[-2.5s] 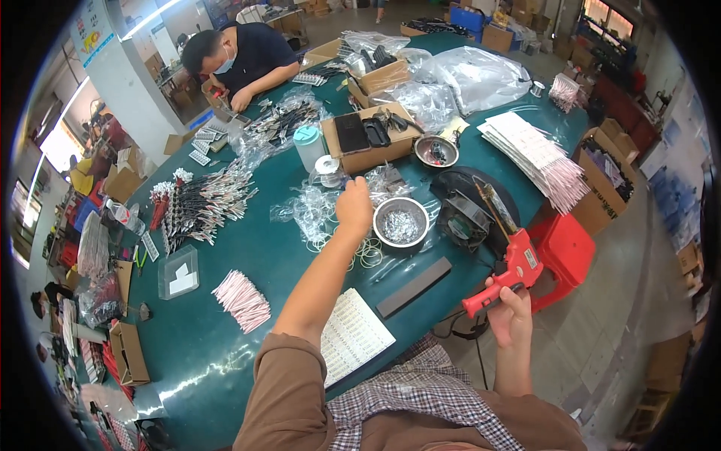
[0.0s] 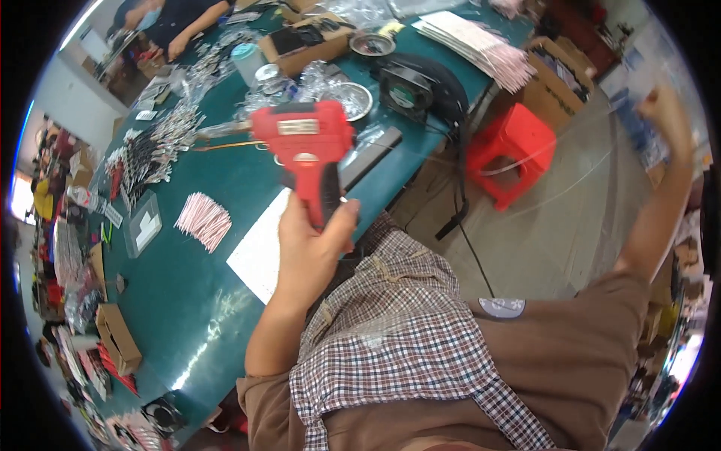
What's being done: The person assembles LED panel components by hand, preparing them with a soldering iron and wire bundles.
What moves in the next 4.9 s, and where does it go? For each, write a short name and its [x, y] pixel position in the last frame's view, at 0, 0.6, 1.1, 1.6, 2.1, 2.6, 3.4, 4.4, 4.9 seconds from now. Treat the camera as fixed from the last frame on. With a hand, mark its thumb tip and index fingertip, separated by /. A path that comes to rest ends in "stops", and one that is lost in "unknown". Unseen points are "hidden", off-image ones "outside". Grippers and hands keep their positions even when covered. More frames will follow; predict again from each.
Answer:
red soldering gun: [291, 132] [370, 184] [407, 118] [416, 126] [411, 119] [412, 120] [414, 126] [379, 146] [348, 159]
left hand: [351, 204]/[334, 195] [282, 327]/[267, 294] unknown
right hand: [657, 123]/[661, 119] [410, 172]/[382, 160] [406, 125]/[387, 122] [411, 127]/[395, 128] [417, 126]/[399, 122] [413, 126]/[395, 123] [420, 137]/[407, 138] [375, 187]/[367, 160] [350, 199]/[342, 176]

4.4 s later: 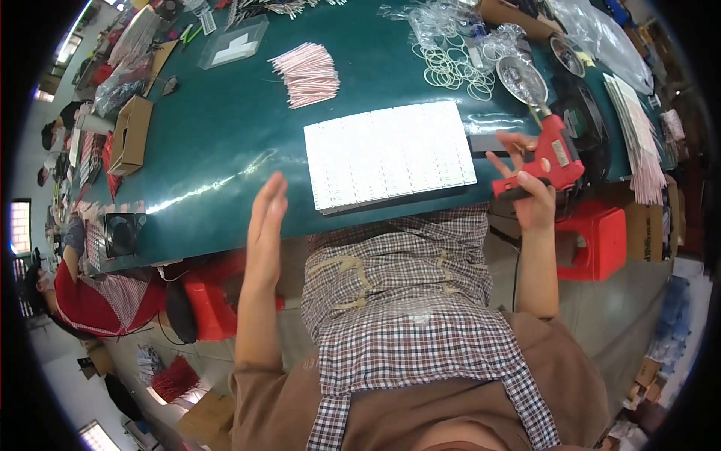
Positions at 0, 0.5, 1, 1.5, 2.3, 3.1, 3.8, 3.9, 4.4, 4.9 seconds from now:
red soldering gun: [552, 147] [523, 132] [547, 124] [519, 125] [554, 149] [496, 202] [492, 195] [491, 195] [477, 185] [469, 186]
handful of red-and-white wires: hidden hidden hidden hidden hidden [325, 100] [272, 129] [272, 129] [229, 119] [250, 120]
dark grey bar: [487, 143] [487, 143] [487, 143] [498, 138] [520, 136] stops
left hand: [284, 207]/[287, 184] [311, 181]/[306, 156] unknown
right hand: [520, 177]/[527, 147] [496, 168]/[498, 140] [518, 157]/[526, 131] [516, 153]/[516, 127] [506, 183]/[520, 151] [452, 241]/[464, 207] [447, 234]/[459, 208] [445, 233]/[457, 206] [435, 229]/[443, 199] [429, 232]/[435, 197]

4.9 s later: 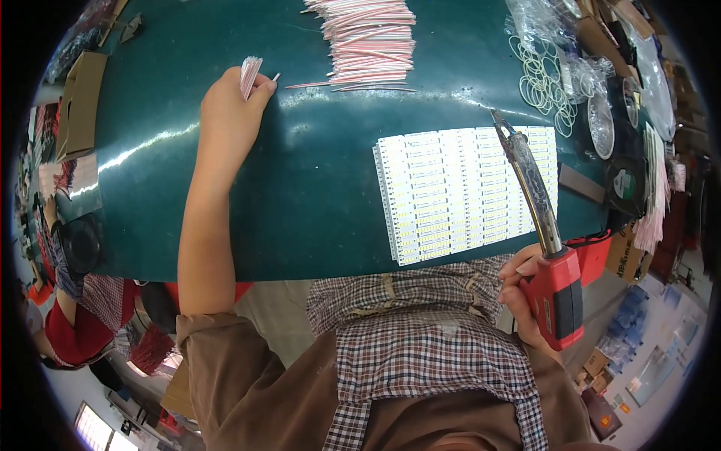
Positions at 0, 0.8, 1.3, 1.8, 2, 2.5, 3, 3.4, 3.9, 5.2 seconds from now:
red soldering gun: [554, 265] [514, 249] [509, 242] [509, 241] [506, 240] [507, 240] [509, 247] [514, 250] [527, 252] [498, 236]
handful of red-and-white wires: [249, 78] [350, 131] [356, 142] [356, 142] [357, 140] [358, 140] [359, 138] [360, 139] [322, 117] [359, 126]
left hand: [268, 82]/[259, 84] [368, 147]/[354, 145] [369, 143]/[352, 143] [367, 146]/[350, 148] [365, 148]/[350, 149] [368, 143]/[347, 148] [370, 142]/[345, 151] [370, 144]/[348, 148] [338, 125]/[333, 121] [371, 133]/[347, 142]
right hand: [497, 293]/[518, 264] [468, 290]/[477, 267] [465, 281]/[471, 254] [466, 282]/[471, 255] [465, 281]/[469, 254] [467, 280]/[471, 257] [467, 286]/[471, 262] [471, 288]/[475, 268] [484, 283]/[492, 264] [461, 274]/[464, 254]

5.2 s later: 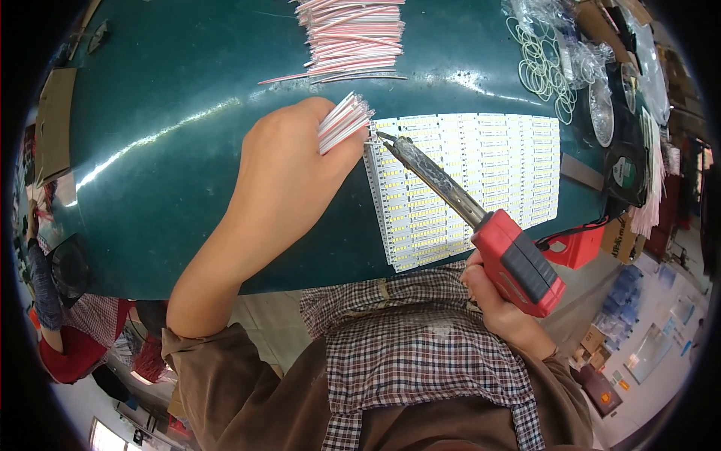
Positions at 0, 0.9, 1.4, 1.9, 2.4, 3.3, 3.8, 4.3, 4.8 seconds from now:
red soldering gun: [498, 233] [502, 242] [502, 243] [521, 252] [614, 212] [597, 160] [580, 157] [594, 260] [511, 267]
handful of red-and-white wires: [344, 122] [346, 126] [346, 126] [347, 132] [213, 94] [357, 193] [357, 189] [339, 168] [344, 160]
dark grey bar: [582, 173] [582, 173] [582, 173] [582, 173] [582, 173] [574, 157] [556, 162] [569, 177] [569, 177]
left hand: [357, 130]/[331, 141] [360, 138]/[335, 139] [358, 140]/[339, 143] [356, 148]/[334, 149] [229, 102]/[242, 99] [382, 201]/[370, 197] [382, 193]/[371, 195] [362, 177]/[350, 180] [361, 171]/[337, 175]
right hand: [460, 275]/[462, 253] [461, 280]/[465, 258] [462, 280]/[467, 259] [470, 285]/[474, 267] [578, 215]/[596, 196] [571, 183]/[595, 165] [569, 184]/[584, 160] [530, 295]/[548, 261] [467, 300]/[478, 269]

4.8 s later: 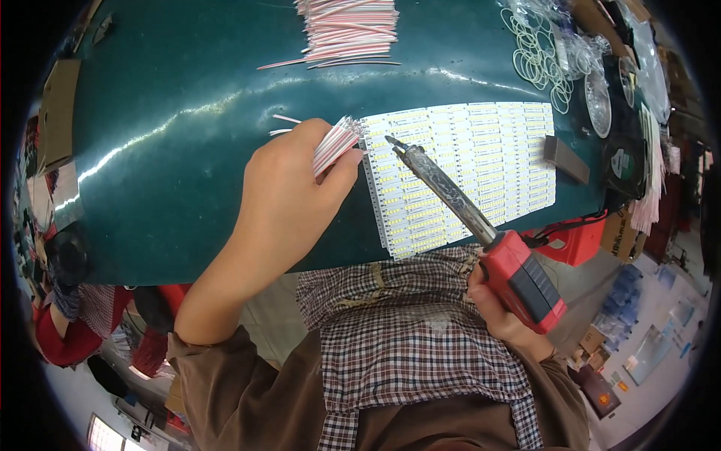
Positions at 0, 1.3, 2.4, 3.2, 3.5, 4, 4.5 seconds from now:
red soldering gun: [507, 255] [501, 245] [511, 249] [512, 256] [501, 252] [493, 246] [495, 252]
handful of red-and-white wires: [337, 143] [340, 137] [330, 124] [331, 133] [337, 139] [341, 138] [344, 138]
left hand: [354, 154]/[330, 158] [352, 144]/[335, 149] [337, 134]/[331, 142] [355, 145]/[338, 151] [358, 149]/[330, 159] [356, 150]/[334, 155] [358, 152]/[337, 153]
right hand: [463, 289]/[474, 257] [459, 282]/[463, 261] [464, 285]/[468, 268] [467, 291]/[471, 273] [460, 288]/[467, 266] stops

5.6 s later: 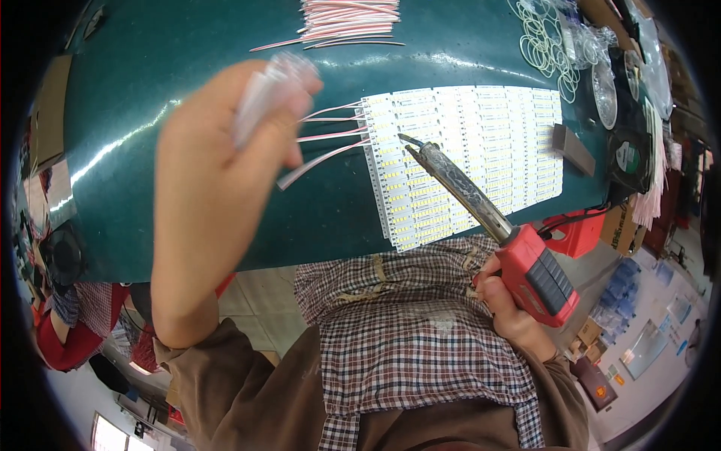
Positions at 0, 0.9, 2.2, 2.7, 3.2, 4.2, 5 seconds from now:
red soldering gun: [522, 249] [500, 246] [511, 252] [519, 254] [516, 253] [494, 249] [494, 255]
handful of red-and-white wires: [270, 96] [341, 135] [338, 134] [314, 137] [328, 142] [342, 150] [344, 147]
left hand: [296, 92]/[295, 90] [356, 149]/[338, 150] [346, 147]/[338, 144] [341, 148]/[328, 142] [353, 152]/[340, 156] [357, 165]/[339, 161] [355, 161]/[335, 158]
right hand: [473, 286]/[477, 270] [460, 286]/[465, 262] [468, 287]/[473, 269] [472, 289]/[477, 272] [472, 290]/[476, 271] [458, 288]/[463, 268] [459, 293]/[465, 271]

